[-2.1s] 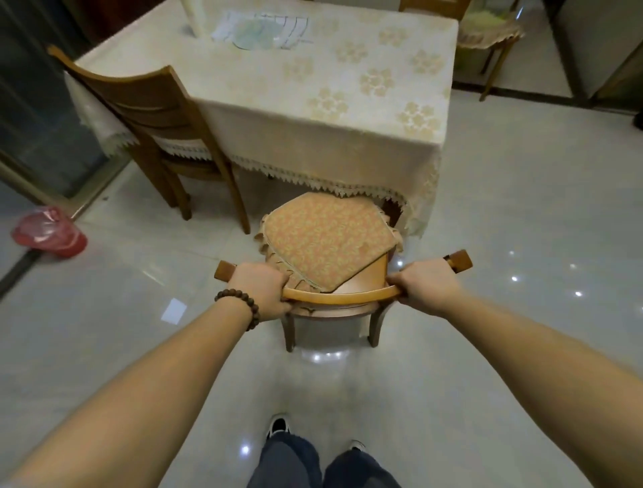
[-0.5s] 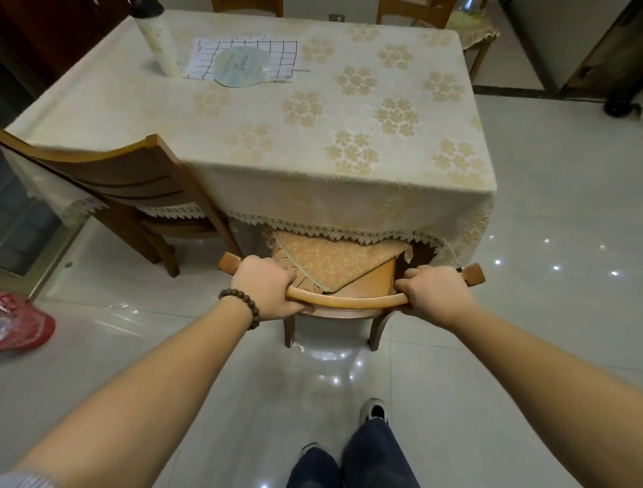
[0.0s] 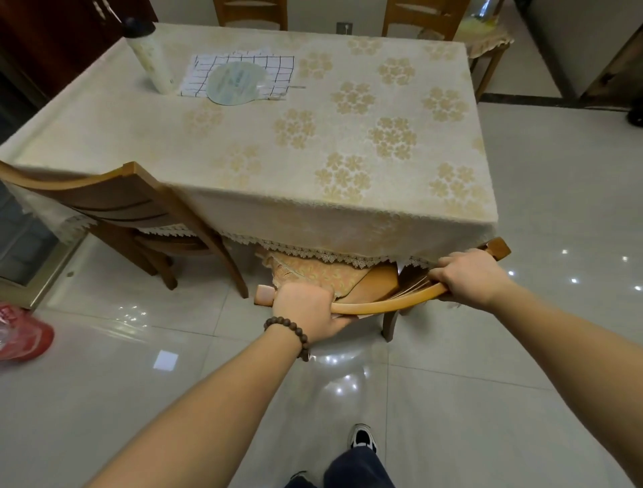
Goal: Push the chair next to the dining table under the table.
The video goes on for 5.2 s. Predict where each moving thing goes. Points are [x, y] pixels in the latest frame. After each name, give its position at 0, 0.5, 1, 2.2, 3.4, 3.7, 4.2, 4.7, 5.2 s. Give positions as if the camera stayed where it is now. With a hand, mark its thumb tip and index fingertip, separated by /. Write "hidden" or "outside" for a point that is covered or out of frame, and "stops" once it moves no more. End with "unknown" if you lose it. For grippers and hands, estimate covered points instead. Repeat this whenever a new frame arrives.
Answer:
wooden chair with peach cushion: [362, 294] [348, 278] [335, 258] [344, 243] [364, 178] stops
left hand: [356, 315]/[321, 299] [323, 274]/[297, 246] [298, 239]/[294, 194] [328, 247]/[302, 205] [642, 285]/[608, 246] outside/[641, 213] [628, 136]/[597, 121] [614, 56]/[588, 46] outside
right hand: [427, 294]/[430, 284] [397, 268]/[406, 259] [364, 248]/[372, 227] [386, 238]/[405, 192] outside outside outside outside outside

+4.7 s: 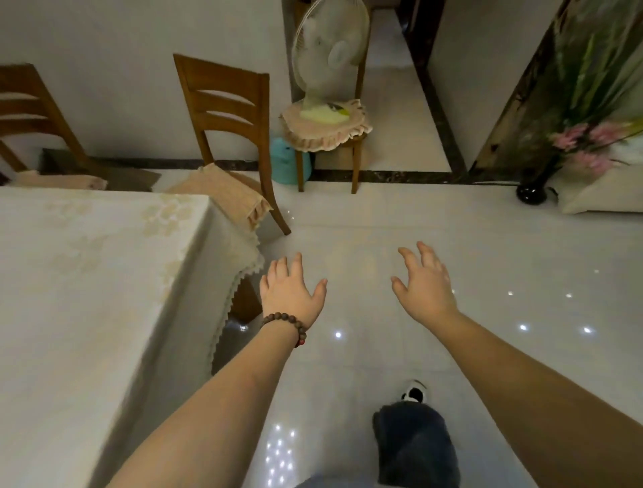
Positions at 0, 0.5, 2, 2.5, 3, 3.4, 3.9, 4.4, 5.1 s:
wooden chair with peach cushion: [229, 156] [229, 156] [229, 156] [223, 138] [222, 137] [204, 144] [169, 160] [156, 169] [149, 160]
left hand: [323, 275]/[296, 251] [370, 148]/[344, 138] [241, 43]/[218, 48] [247, 73]/[240, 82] [249, 82]/[243, 87] [231, 92]/[226, 97] [194, 111]/[188, 116] [165, 114]/[152, 127] [153, 109]/[158, 121]
right hand: [395, 276]/[403, 247] [417, 143]/[416, 125] [242, 58]/[223, 45] [223, 73]/[213, 77] [227, 76]/[226, 80] [208, 85]/[207, 89] [165, 100]/[165, 102] [132, 107]/[128, 114] [94, 107]/[100, 114]

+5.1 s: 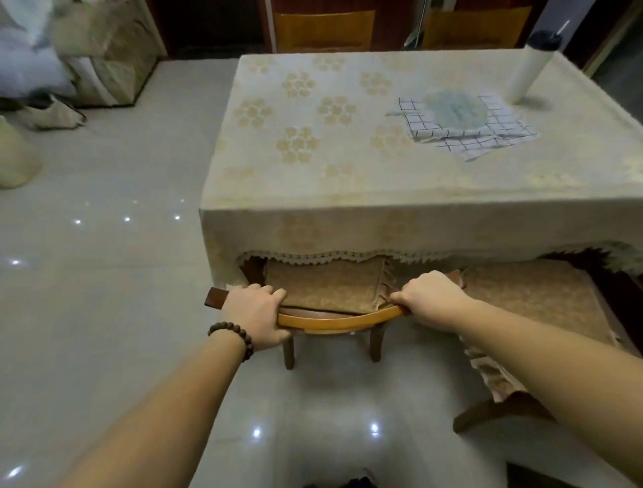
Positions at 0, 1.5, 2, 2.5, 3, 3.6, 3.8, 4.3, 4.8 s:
wooden chair with peach cushion: [332, 307] [326, 245] [330, 256] [336, 249] [334, 244] [347, 246] stops
left hand: [300, 324]/[283, 297] [303, 233]/[291, 206] [303, 244]/[276, 241] [312, 237]/[301, 206] [313, 229]/[304, 194] [402, 204]/[392, 180] [473, 230]/[469, 201] outside outside
right hand: [403, 301]/[394, 302] [381, 218]/[379, 223] [373, 237]/[381, 234] [375, 232]/[364, 199] [375, 221]/[369, 187] [447, 223]/[461, 194] [517, 264]/[541, 240] outside outside

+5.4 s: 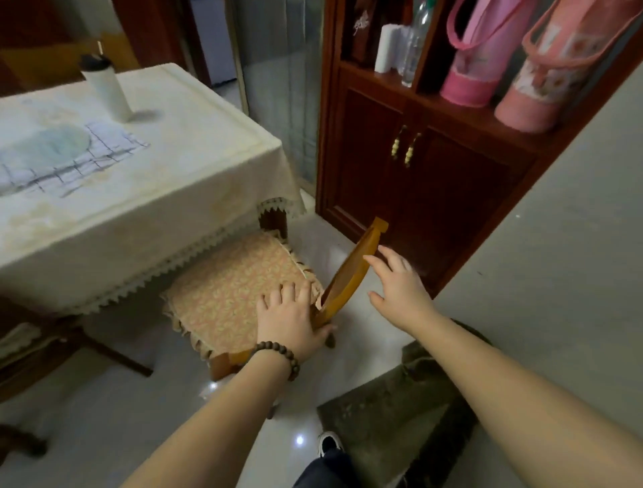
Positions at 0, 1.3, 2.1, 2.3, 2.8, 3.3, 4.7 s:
wooden chair with peach cushion: [276, 302] [256, 304] [233, 294] [230, 295] [219, 291] [207, 276] [219, 246]
left hand: [336, 319]/[307, 273] [302, 296]/[266, 305] [216, 294]/[180, 285] [208, 295]/[171, 285] [188, 287]/[154, 285] [163, 263]/[128, 261] [175, 213]/[148, 205]
right hand: [369, 289]/[365, 253] [319, 246]/[308, 245] [278, 261]/[268, 247] [280, 265]/[274, 249] [249, 248]/[247, 233] [216, 230]/[217, 221] [221, 188]/[222, 182]

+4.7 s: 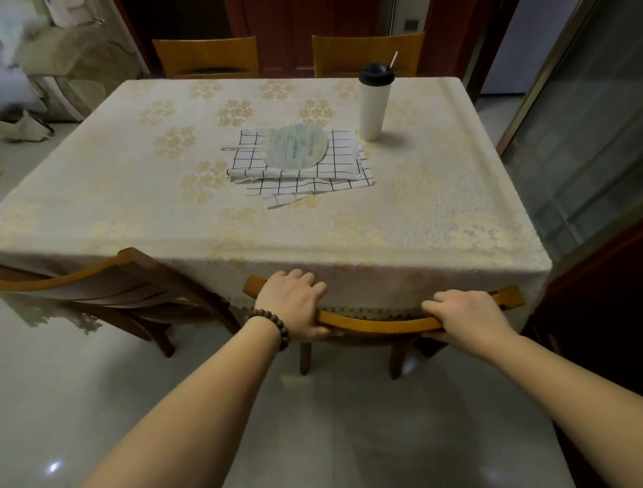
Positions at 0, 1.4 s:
wooden chair with peach cushion: [370, 327] [391, 300]
left hand: [340, 328]/[322, 286] [371, 293]/[306, 250]
right hand: [418, 326]/[425, 314] [426, 295]/[440, 244]

